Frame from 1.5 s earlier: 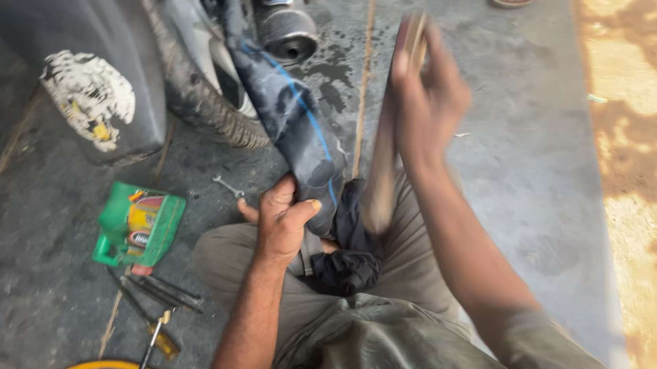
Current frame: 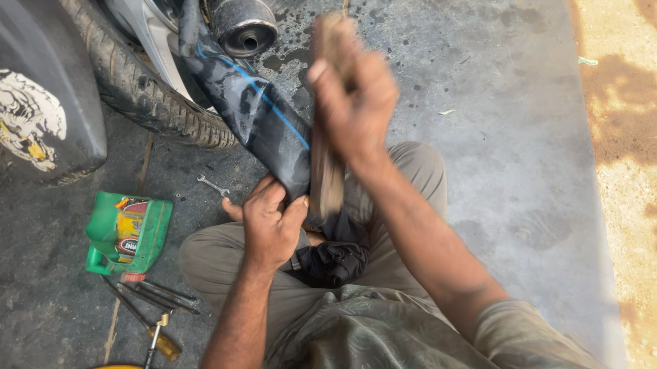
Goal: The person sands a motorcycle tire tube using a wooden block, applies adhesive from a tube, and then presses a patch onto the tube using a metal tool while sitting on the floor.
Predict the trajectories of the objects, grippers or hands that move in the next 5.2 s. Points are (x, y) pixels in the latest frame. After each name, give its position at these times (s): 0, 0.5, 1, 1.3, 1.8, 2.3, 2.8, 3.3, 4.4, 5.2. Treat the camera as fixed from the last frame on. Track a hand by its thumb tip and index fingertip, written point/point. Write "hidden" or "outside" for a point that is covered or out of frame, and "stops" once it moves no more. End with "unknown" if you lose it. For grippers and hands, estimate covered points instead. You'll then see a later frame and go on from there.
wooden sanding block: (328, 118) (354, 84) (372, 70) (289, 135) (300, 98) (351, 71) (361, 111) (342, 191) (314, 88) (350, 222)
black inner tube with blue stripe: (265, 121) (263, 117) (268, 120) (236, 111) (244, 117) (262, 112) (254, 107) (242, 103) (245, 116) (257, 113)
left hand: (304, 199)/(305, 189) (300, 197)/(302, 182) (295, 200)/(300, 176) (292, 192)/(295, 172) (287, 193)/(294, 172) (291, 193)/(295, 168) (285, 189)/(288, 167) (286, 189)/(286, 162) (289, 201)/(293, 171) (295, 192)/(295, 179)
right hand: (321, 88)/(345, 52) (353, 36)/(383, 4) (366, 5)/outside (271, 99)/(283, 60) (287, 51)/(303, 8) (343, 25)/outside (343, 52)/(362, 23) (312, 132)/(326, 89) (310, 37)/(335, 2) (331, 193)/(347, 143)

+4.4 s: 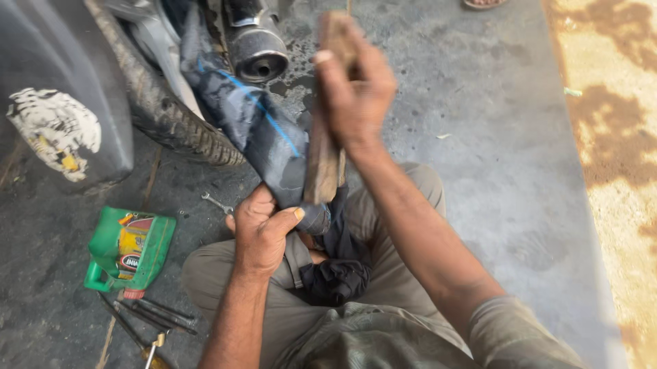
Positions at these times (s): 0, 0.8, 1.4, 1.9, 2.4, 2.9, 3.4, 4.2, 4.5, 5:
wooden sanding block: (326, 111) (355, 232) (324, 180) (335, 113) (366, 107) (387, 101) (388, 150) (435, 194) (356, 242) (336, 244)
black inner tube with blue stripe: (263, 133) (273, 131) (267, 124) (274, 137) (282, 133) (276, 133) (284, 127) (271, 144) (261, 140) (263, 130)
left hand: (298, 212)/(303, 184) (304, 204)/(304, 192) (308, 211)/(309, 193) (308, 211)/(314, 198) (309, 212)/(313, 190) (306, 207)/(310, 179) (308, 213)/(313, 197) (295, 235)/(302, 196) (293, 234)/(300, 205) (295, 229)/(301, 206)
right hand: (325, 68)/(348, 40) (338, 205)/(354, 160) (316, 152)/(329, 115) (329, 78)/(352, 53) (370, 59)/(396, 32) (391, 48)/(404, 38) (368, 111)/(383, 76) (447, 146)/(428, 147) (340, 215)/(351, 166) (315, 184)/(320, 148)

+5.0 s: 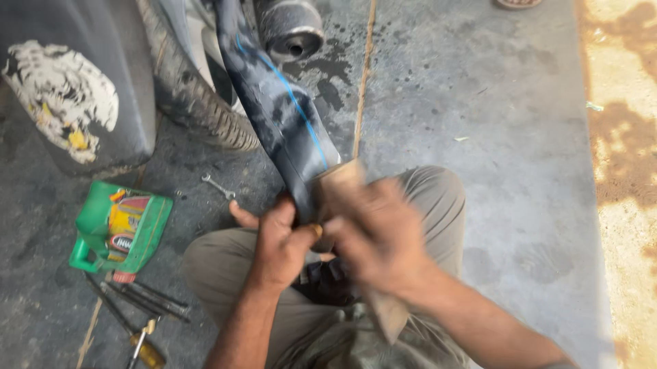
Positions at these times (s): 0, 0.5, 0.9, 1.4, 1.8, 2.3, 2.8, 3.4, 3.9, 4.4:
wooden sanding block: (361, 248) (336, 214) (394, 221) (374, 223) (389, 189) (386, 219) (371, 244) (325, 168) (321, 143) (453, 204)
black inner tube with blue stripe: (284, 121) (275, 118) (286, 129) (288, 125) (294, 132) (293, 131) (287, 130) (267, 121) (270, 128) (293, 134)
left hand: (311, 228)/(318, 204) (313, 220)/(323, 210) (315, 221)/(319, 204) (316, 220)/(324, 208) (315, 224)/(323, 206) (314, 219)/(323, 194) (315, 224)/(321, 204) (312, 221)/(313, 215) (310, 226)/(314, 208) (314, 242)/(321, 202)
right hand: (343, 184)/(351, 147) (318, 181)/(326, 143) (379, 180)/(396, 153) (362, 172)/(388, 137) (384, 142)/(411, 114) (376, 171)/(399, 135) (363, 181)/(385, 143) (314, 131)/(330, 102) (306, 94)/(319, 67) (471, 156)/(455, 157)

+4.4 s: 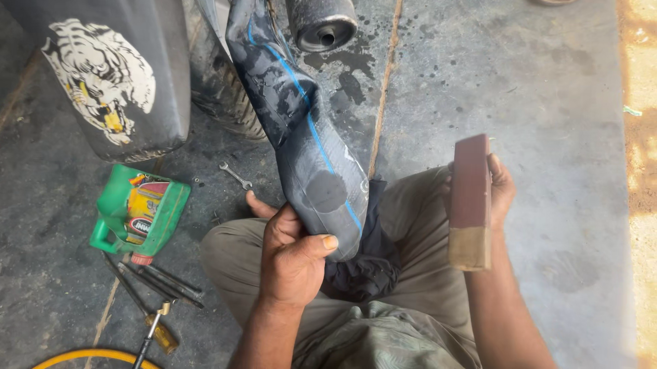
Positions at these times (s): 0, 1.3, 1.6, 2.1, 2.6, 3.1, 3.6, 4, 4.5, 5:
wooden sanding block: (470, 203) (348, 202) (409, 191) (380, 242) (360, 248) (448, 257) (427, 286) (359, 216) (349, 156) (373, 103)
black inner tube with blue stripe: (303, 128) (287, 108) (303, 125) (296, 116) (289, 117) (292, 137) (294, 152) (297, 132) (291, 132) (297, 140)
left hand: (324, 244)/(332, 201) (334, 227)/(343, 206) (330, 228)/(338, 197) (329, 225)/(339, 202) (324, 229)/(334, 204) (313, 243)/(324, 202) (320, 251)/(327, 214) (336, 246)/(346, 229) (333, 235)/(342, 222) (332, 234)/(344, 216)
right hand: (491, 153)/(474, 153) (328, 171)/(342, 133) (398, 135)/(428, 99) (360, 181)/(373, 144) (335, 200)/(337, 158) (424, 215)/(427, 189) (406, 257)/(412, 220) (344, 176)/(367, 134) (340, 129)/(361, 83) (359, 77)/(391, 33)

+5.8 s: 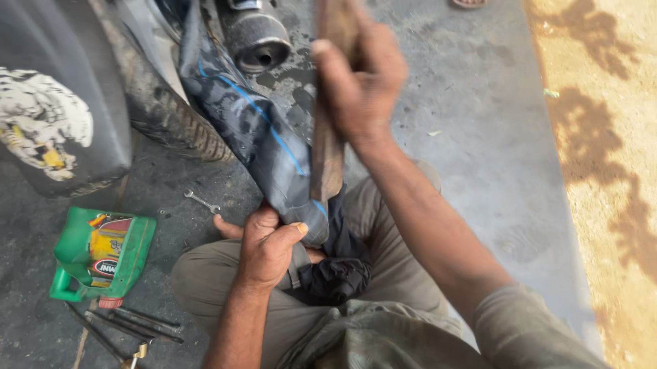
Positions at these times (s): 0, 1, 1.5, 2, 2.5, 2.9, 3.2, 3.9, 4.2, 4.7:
wooden sanding block: (328, 97) (345, 212) (324, 186) (414, 259) (412, 265) (402, 256) (365, 249) (288, 135) (320, 225) (324, 237)
black inner tube with blue stripe: (261, 138) (264, 128) (243, 124) (265, 138) (281, 150) (257, 147) (259, 134) (257, 130) (252, 140) (249, 148)
left hand: (299, 228)/(311, 206) (298, 218)/(303, 199) (299, 221)/(303, 195) (302, 233)/(302, 197) (322, 238)/(317, 202) (322, 217)/(306, 199) (317, 219)/(308, 209) (309, 226)/(306, 218) (307, 227)/(303, 205) (306, 225)/(299, 206)
right hand: (323, 67)/(348, 25) (317, 168)/(323, 125) (291, 161)/(288, 118) (383, 239)/(372, 206) (389, 259)/(384, 222) (412, 221)/(388, 186) (347, 241)/(353, 192) (278, 108)/(286, 64) (293, 220)/(287, 176) (292, 211)/(279, 177)

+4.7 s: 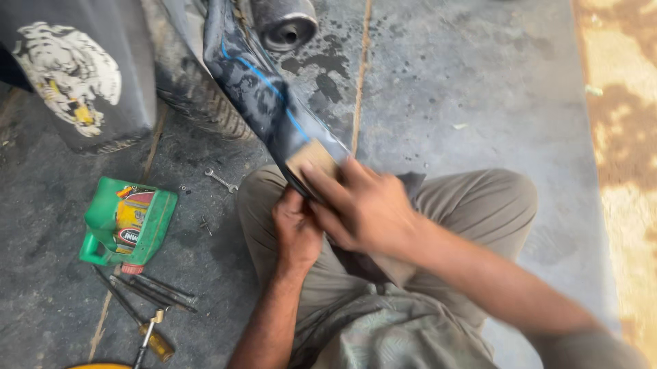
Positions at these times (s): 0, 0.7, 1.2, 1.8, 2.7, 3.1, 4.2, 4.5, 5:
wooden sanding block: (352, 212) (439, 266) (423, 264) stops
black inner tube with blue stripe: (272, 115) (282, 130) (286, 142) (301, 136) (305, 174) (287, 170) stops
yellow and red adhesive tube: hidden hidden hidden hidden hidden hidden (78, 155) (301, 210) (335, 237)
left hand: (328, 199)/(323, 179) (330, 213)/(314, 179) (333, 218)/(322, 189) (291, 180)/(245, 141) (287, 137)/(279, 136) (181, 221)/(178, 221) (102, 162)/(76, 157) (270, 243)/(251, 216) (313, 252)/(306, 240)
right hand: (321, 181)/(314, 145) (415, 255)/(409, 220) (330, 165)/(324, 171) (366, 167)/(365, 176) (348, 176)/(361, 173) (429, 139)/(431, 144) unknown

